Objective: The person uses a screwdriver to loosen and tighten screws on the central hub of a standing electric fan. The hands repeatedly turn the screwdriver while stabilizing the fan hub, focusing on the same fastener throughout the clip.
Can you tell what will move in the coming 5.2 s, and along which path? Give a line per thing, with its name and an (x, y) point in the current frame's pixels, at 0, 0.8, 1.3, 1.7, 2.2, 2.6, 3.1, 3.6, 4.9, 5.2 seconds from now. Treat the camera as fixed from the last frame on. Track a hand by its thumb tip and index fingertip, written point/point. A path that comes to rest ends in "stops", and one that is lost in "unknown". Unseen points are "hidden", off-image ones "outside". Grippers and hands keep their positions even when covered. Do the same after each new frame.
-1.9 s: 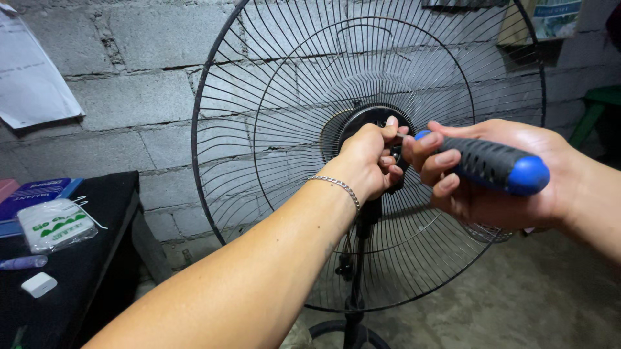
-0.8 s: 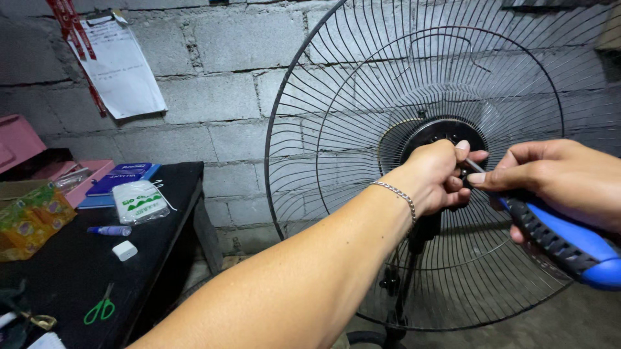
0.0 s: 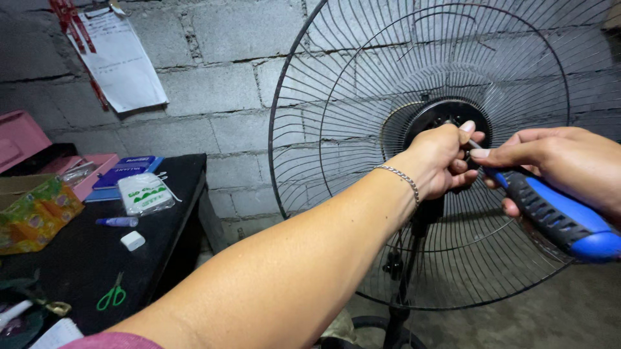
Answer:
blue and black screwdriver: (539, 202) (555, 180) (540, 201) (569, 167) (532, 185) (536, 184) (541, 180) (547, 166) (560, 203) (554, 197)
left hand: (470, 124)/(481, 139) (474, 119)/(483, 134) (472, 126)/(479, 139) (476, 115)/(485, 135) (465, 121)/(478, 133) (466, 117)/(478, 153) (460, 115)/(473, 156) (463, 111)/(476, 147) (448, 151)/(462, 147) (437, 141)/(453, 152)
right hand: (482, 154)/(493, 177) (513, 133)/(506, 159) (507, 150)/(496, 178) (532, 121)/(511, 141) (506, 140)/(484, 162) (497, 142)/(499, 167) (494, 134)/(493, 155) (504, 120)/(498, 139) (510, 162)/(514, 193) (504, 151)/(504, 167)

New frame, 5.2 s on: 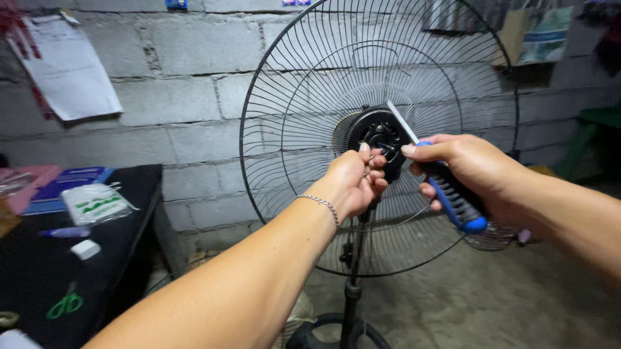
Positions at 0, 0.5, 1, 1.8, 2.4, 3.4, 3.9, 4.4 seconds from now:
blue and black screwdriver: (439, 179) (446, 161) (451, 155) (453, 154) (470, 167) (462, 197) (447, 230) (451, 236)
small silver screw: hidden (378, 160) (389, 154) (410, 142) (419, 134) (341, 138) (348, 149) (351, 153)
left hand: (366, 145)/(378, 153) (387, 142)/(404, 133) (394, 127)/(413, 128) (363, 140)/(376, 132) (395, 126)/(410, 134) (333, 129)/(338, 138) (333, 139)/(345, 149) (340, 143)/(351, 150)
right hand: (403, 147)/(407, 160) (407, 147)/(405, 150) (418, 132)/(411, 137) (423, 137)/(418, 143) (438, 129)/(426, 133) (441, 163)/(431, 163) (417, 206)/(396, 185) (419, 210)/(396, 191)

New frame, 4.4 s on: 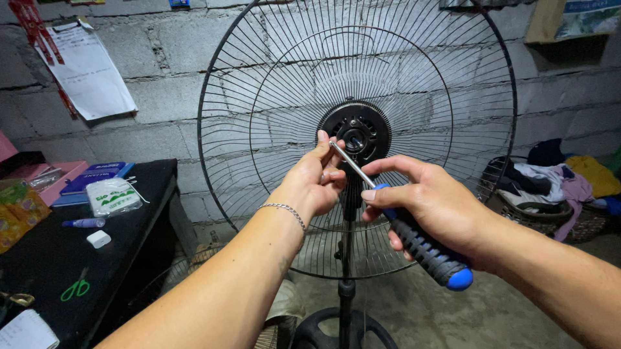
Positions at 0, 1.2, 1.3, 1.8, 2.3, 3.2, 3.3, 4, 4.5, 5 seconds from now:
blue and black screwdriver: (406, 225) (400, 244) (398, 243) (394, 234) (390, 218) (389, 214) (392, 211) (394, 208) (386, 201) (396, 223)
small silver screw: (332, 142) (362, 160) (361, 160) (361, 162) (360, 161) (357, 157) (356, 156) (359, 152) (352, 149) (346, 156)
left hand: (320, 132)/(333, 139) (362, 165)/(369, 164) (361, 165)/(369, 164) (361, 164)/(368, 165) (359, 161)/(368, 165) (367, 162)/(373, 170) (362, 162)/(381, 170) (370, 169)/(389, 176) (371, 155)/(374, 171) (343, 155)/(359, 168)
right hand: (370, 197)/(358, 178) (369, 204)/(375, 196) (369, 202)/(375, 196) (366, 197)/(369, 191) (367, 188)/(361, 185) (378, 190)/(370, 199) (381, 182)/(372, 195) (391, 186)/(376, 196) (381, 187)/(376, 198) (392, 207)/(388, 222)

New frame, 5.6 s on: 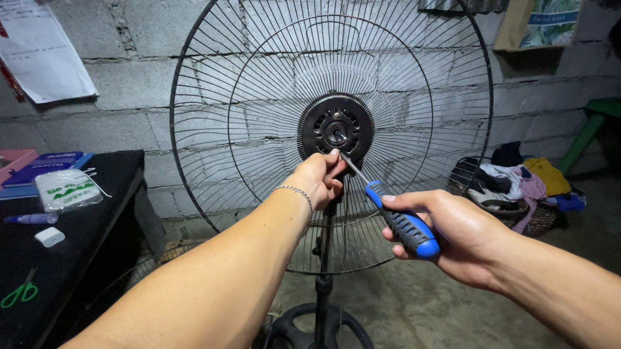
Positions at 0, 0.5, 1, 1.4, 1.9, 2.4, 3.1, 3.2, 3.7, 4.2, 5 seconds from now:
blue and black screwdriver: (393, 211) (393, 204) (394, 205) (395, 206) (396, 202) (393, 197) (388, 199) (385, 200) (389, 196) (385, 196) (383, 192)
left hand: (334, 152)/(337, 156) (336, 155)/(341, 157) (338, 153)/(339, 156) (338, 153)/(339, 156) (339, 152)/(339, 157) (338, 154)/(340, 157) (343, 153)/(350, 156) (343, 152)/(350, 157) (346, 153)/(352, 157) (348, 155)/(355, 155) (349, 147)/(351, 154)
right hand: (387, 199)/(386, 213) (389, 186)/(383, 200) (392, 185)/(387, 198) (391, 184)/(389, 200) (393, 182)/(389, 196) (403, 184)/(386, 196) (382, 182)/(378, 194) (387, 183)/(381, 195) (379, 175)/(375, 188) (375, 182)/(374, 189) (388, 177)/(372, 195)

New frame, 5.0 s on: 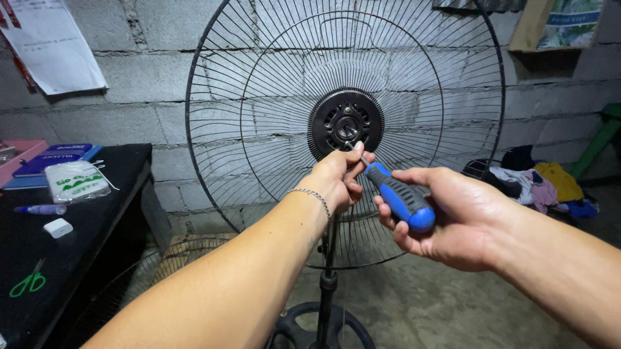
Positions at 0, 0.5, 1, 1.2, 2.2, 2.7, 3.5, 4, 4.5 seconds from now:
blue and black screwdriver: (394, 192) (394, 177) (391, 190) (393, 187) (394, 193) (389, 191) (386, 191) stops
left hand: (360, 145)/(361, 152) (362, 146)/(363, 152) (353, 154)/(360, 148) (357, 147)/(362, 150) (358, 151)/(369, 154) (354, 152)/(369, 158) (361, 153)/(373, 158) (358, 154)/(376, 159) (362, 146)/(366, 161)
right hand: (399, 177)/(383, 194) (398, 161)/(378, 177) (391, 168)/(369, 181) (392, 170)/(377, 180) (382, 170)/(371, 176) (378, 165)/(365, 166) (387, 173)/(372, 180) stops

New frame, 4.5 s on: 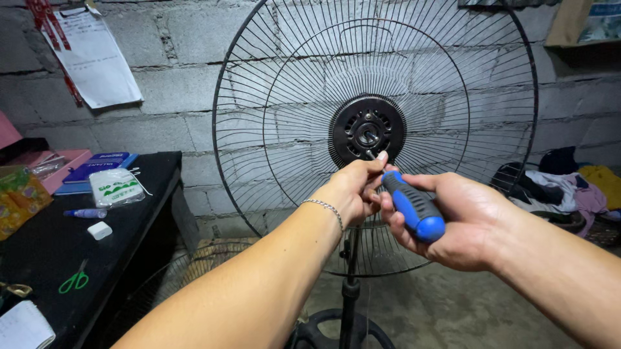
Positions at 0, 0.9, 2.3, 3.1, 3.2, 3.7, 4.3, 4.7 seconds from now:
left hand: (383, 155)/(388, 169) (376, 159)/(393, 165) (361, 151)/(382, 165) (365, 157)/(370, 159) (364, 157)/(368, 158) (363, 158)/(367, 157) (364, 157)/(369, 158) (370, 159)/(391, 163)
right hand: (407, 182)/(388, 191) (404, 182)/(380, 187) (401, 174)/(382, 176) (398, 178)/(387, 196) (401, 179)/(387, 198) (407, 183)/(391, 195) (405, 175)/(391, 189) (406, 179)/(393, 186)

